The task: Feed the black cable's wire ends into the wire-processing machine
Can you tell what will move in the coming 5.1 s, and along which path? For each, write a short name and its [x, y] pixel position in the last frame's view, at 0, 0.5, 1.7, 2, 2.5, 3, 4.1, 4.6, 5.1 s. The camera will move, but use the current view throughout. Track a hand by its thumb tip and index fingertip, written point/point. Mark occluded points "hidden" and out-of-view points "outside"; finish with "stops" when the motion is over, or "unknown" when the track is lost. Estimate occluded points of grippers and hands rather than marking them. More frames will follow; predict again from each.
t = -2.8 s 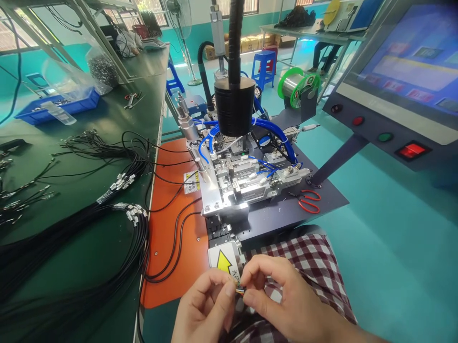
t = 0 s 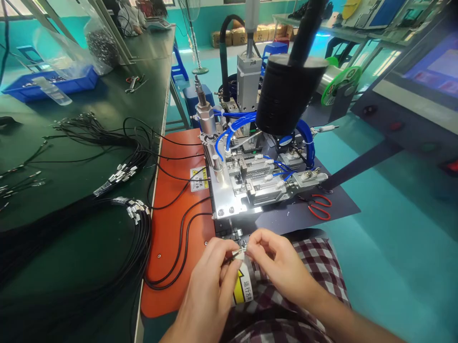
black cable with stripped wire ends: [238, 252] [238, 234] [239, 233] [233, 250] [243, 252] [249, 267] [249, 259] [248, 253] [241, 246]
left hand: [233, 255]/[239, 257] [223, 246]/[238, 238] [222, 247]/[239, 238] [249, 252]/[247, 251] [251, 252]/[247, 252] [257, 268]/[259, 268] [252, 255]/[248, 264] [254, 255]/[249, 260] [239, 247]/[240, 237]
right hand: [245, 243]/[250, 255] [242, 227]/[248, 239] [244, 227]/[247, 237] [247, 240]/[252, 248] [252, 249]/[254, 259] [263, 274]/[253, 275] [254, 252]/[259, 267] [249, 245]/[256, 257] [249, 234]/[256, 246]

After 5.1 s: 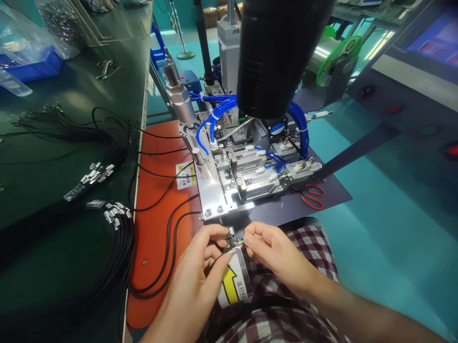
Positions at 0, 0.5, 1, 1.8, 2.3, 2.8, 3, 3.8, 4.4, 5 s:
black cable with stripped wire ends: [231, 247] [231, 231] stops
left hand: [229, 249]/[230, 238] [216, 246]/[231, 235] [213, 244]/[230, 233] [212, 247]/[230, 233] [213, 247]/[230, 232] [211, 248]/[229, 233] [210, 252]/[229, 233] [210, 249]/[229, 233] stops
right hand: [240, 235]/[248, 245] [236, 223]/[241, 233] [234, 224]/[239, 233] [236, 225]/[239, 235] stops

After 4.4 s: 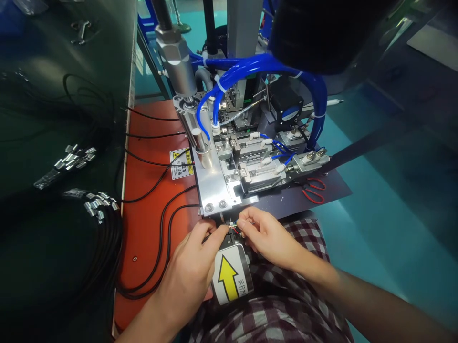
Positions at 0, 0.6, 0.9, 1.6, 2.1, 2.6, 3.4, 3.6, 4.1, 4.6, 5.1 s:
left hand: [211, 243]/[229, 228] [210, 244]/[229, 227] [212, 244]/[230, 228] [210, 245]/[229, 228] [207, 248]/[228, 227] [208, 247]/[228, 229] [208, 249]/[228, 229] [209, 249]/[227, 229] [206, 249]/[228, 228] stops

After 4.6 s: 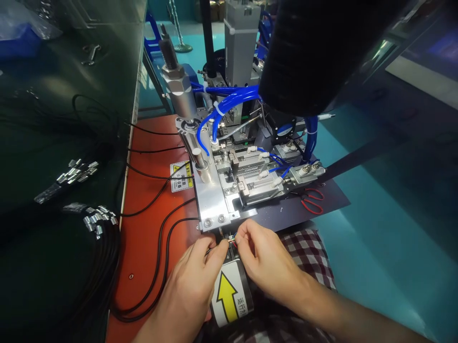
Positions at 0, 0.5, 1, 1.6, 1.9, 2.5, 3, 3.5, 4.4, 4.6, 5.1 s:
black cable with stripped wire ends: [230, 241] [231, 241] [231, 242] [230, 242] [230, 241] [228, 243] [229, 243] [230, 243] [225, 247] [200, 266] [192, 270]
left hand: [206, 267]/[229, 241] [206, 268]/[230, 241] [208, 268]/[230, 242] [209, 262]/[230, 242] [207, 261]/[229, 241] [208, 263]/[227, 242] [206, 274]/[225, 244] [210, 268]/[227, 244] [202, 287]/[221, 251] [190, 318]/[184, 278] [184, 287]/[180, 252]
right hand: [241, 235]/[241, 245] [240, 236]/[241, 246] [239, 236]/[241, 246] [238, 234]/[238, 242] [238, 232]/[236, 238] [239, 235]/[239, 245] [237, 240]/[239, 246] [240, 239]/[240, 248] [232, 235]/[240, 243] [232, 237]/[239, 244] [231, 240]/[240, 247]

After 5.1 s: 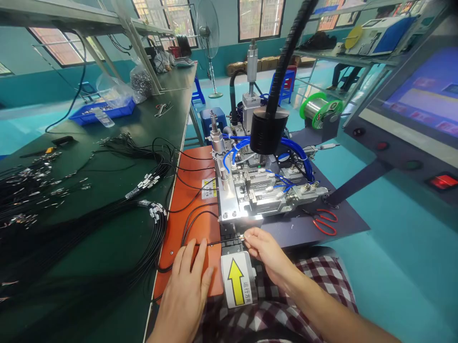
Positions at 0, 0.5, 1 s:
black cable with stripped wire ends: [215, 244] [212, 258] [212, 258]
left hand: [207, 265]/[205, 241] [207, 265]/[210, 240] [198, 289]/[208, 256]
right hand: [242, 232]/[249, 241] [269, 242]/[268, 247] [280, 265]/[290, 277]

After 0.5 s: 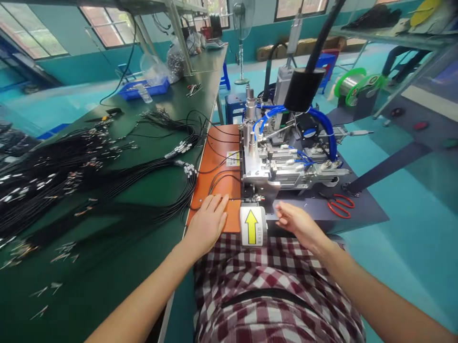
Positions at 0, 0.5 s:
right hand: [280, 204]/[279, 210] [288, 220]/[295, 231]

